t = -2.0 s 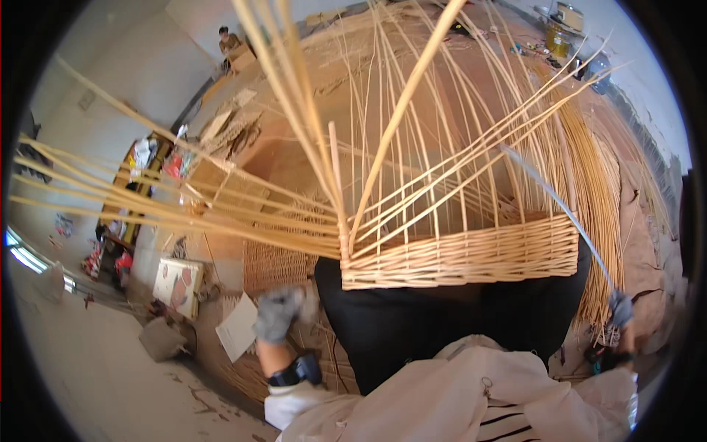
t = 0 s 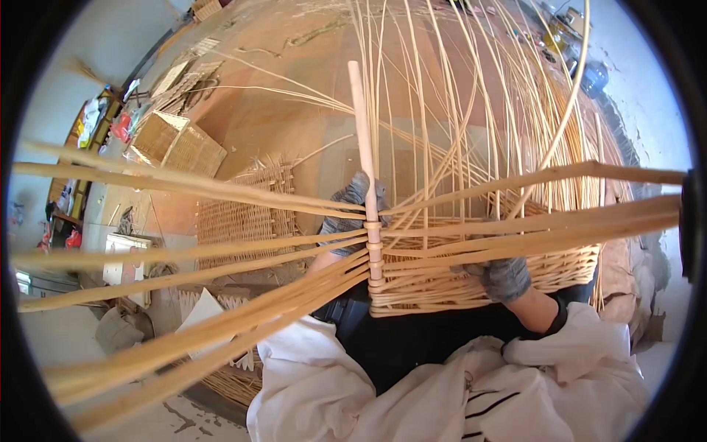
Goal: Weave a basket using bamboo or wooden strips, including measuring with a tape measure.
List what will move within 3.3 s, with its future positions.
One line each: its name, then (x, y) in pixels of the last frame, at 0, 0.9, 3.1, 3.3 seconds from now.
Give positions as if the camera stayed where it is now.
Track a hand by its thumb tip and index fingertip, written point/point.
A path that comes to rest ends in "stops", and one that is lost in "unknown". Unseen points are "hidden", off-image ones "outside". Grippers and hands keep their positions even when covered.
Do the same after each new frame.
partly woven wicker basket: (475, 265) (498, 260) (542, 259) (535, 256)
left hand: (337, 206)/(341, 200) (427, 228)/(400, 225) (516, 244)/(504, 214) (528, 244)/(510, 244)
right hand: (470, 257)/(469, 255) (436, 135)/(440, 111) (585, 225)/(586, 233) (571, 177)/(570, 175)

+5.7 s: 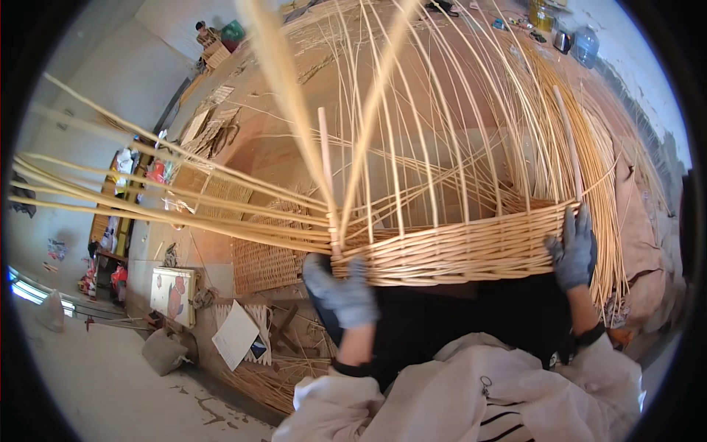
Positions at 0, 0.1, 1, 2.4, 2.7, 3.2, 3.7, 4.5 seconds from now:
partly woven wicker basket: (453, 245) (440, 249) (301, 307) (440, 251) (442, 251) (461, 238) (448, 256) (443, 251)
left hand: (370, 256)/(358, 246) (342, 259)/(324, 254) (313, 231)/(317, 222) (362, 237)/(350, 242) (354, 247)/(338, 249) (363, 223)/(357, 212) (425, 239)/(406, 240) (467, 235)/(444, 224)
right hand: (546, 233)/(569, 205) (546, 222)/(566, 193) (269, 296)/(285, 276) (370, 146)/(378, 127) (437, 196)/(440, 196) (435, 200)/(428, 209) (429, 143)/(432, 134) (538, 202)/(538, 199)

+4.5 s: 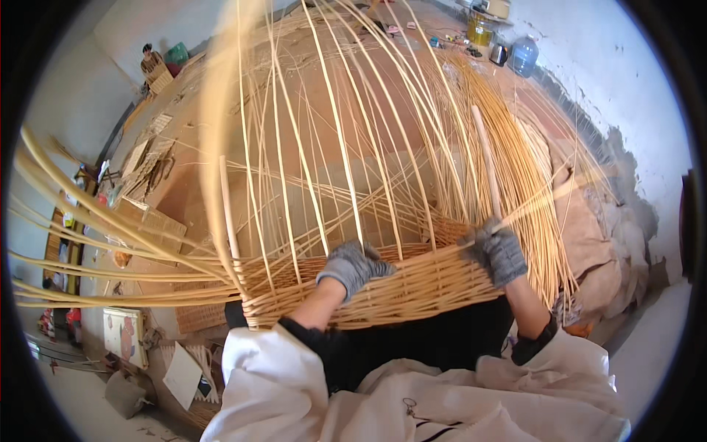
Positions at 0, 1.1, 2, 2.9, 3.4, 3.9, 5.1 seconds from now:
partly woven wicker basket: (370, 282) (388, 274) (366, 290) (372, 277) (373, 283) (378, 284) (369, 284)
left hand: (392, 266)/(371, 255) (451, 236)/(433, 236) (273, 294)/(254, 278) (288, 296)/(280, 264) (288, 298)/(276, 275) (323, 275)/(314, 279) (360, 263)/(342, 253)
right hand: (467, 228)/(467, 225) (446, 149)/(444, 129) (384, 251)/(367, 233) (185, 301)/(197, 289) (388, 236)/(388, 236) (381, 215)/(388, 213) (464, 208)/(463, 211)

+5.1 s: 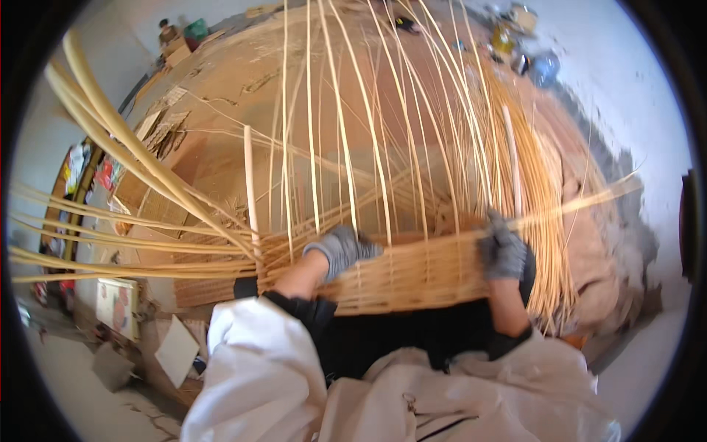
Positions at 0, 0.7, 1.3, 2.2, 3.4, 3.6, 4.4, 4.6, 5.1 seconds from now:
partly woven wicker basket: (387, 271) (396, 269) (406, 261) (408, 263) (441, 256) (436, 264) stops
left hand: (379, 250)/(359, 238) (394, 229)/(379, 237) (418, 234)/(402, 209) (447, 236)/(422, 240) (508, 244)/(484, 218) (509, 272)/(493, 230) (558, 248)/(552, 228) (581, 257)/(580, 237) (432, 212)/(428, 214)
right hand: (486, 205)/(484, 208) (487, 197)/(497, 188) (489, 216)/(494, 217) (541, 197)/(543, 178) (545, 162)/(543, 163) (553, 218)/(551, 221) (574, 219)/(569, 197) (512, 216)/(511, 214) (501, 241)/(505, 226)

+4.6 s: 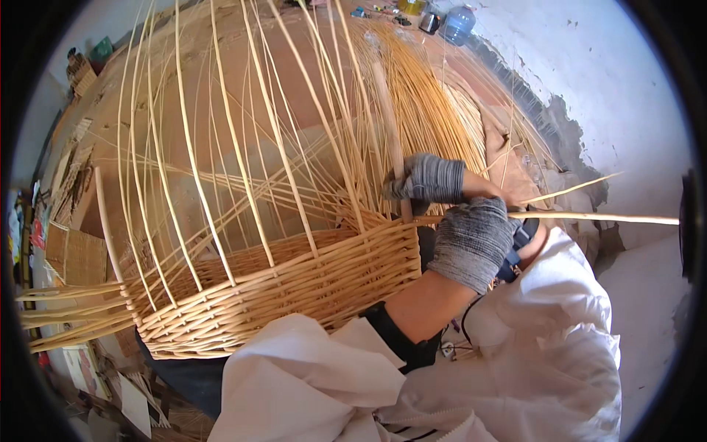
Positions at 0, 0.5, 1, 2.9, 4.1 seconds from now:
partly woven wicker basket: (282, 285) (292, 282) (297, 279) (198, 337) (236, 315)
left hand: (505, 230)/(499, 204) (281, 223)/(275, 227) (371, 113)/(381, 132) (128, 292)/(138, 277) (135, 282)/(143, 274)
right hand: (395, 198)/(396, 192) (387, 231)/(393, 208) (385, 198)/(392, 193) (226, 244)/(226, 237) (159, 301)/(156, 288)

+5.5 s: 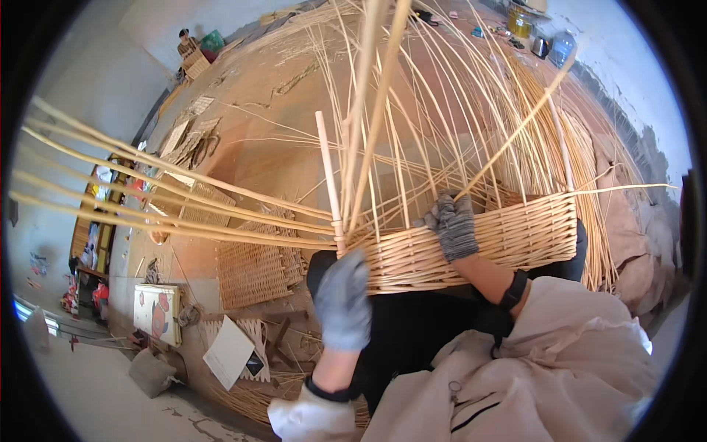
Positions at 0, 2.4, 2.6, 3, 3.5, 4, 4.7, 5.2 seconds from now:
partly woven wicker basket: (464, 241) (455, 250) (447, 252) (470, 235) (464, 240) (461, 241) (453, 242) (441, 248)
left hand: (371, 278)/(347, 248) (469, 213)/(449, 216) (458, 221)/(436, 220) (463, 194)/(438, 189) (510, 205)/(493, 210) (509, 206)/(491, 209) (544, 245)/(532, 205) (338, 270)/(327, 259)
right hand: (442, 195)/(444, 198) (468, 140)/(467, 124) (482, 133)/(483, 118) (546, 164)/(539, 161) (559, 150)/(562, 145) (585, 148)/(582, 139) (569, 187)/(575, 166) (370, 228)/(373, 220)

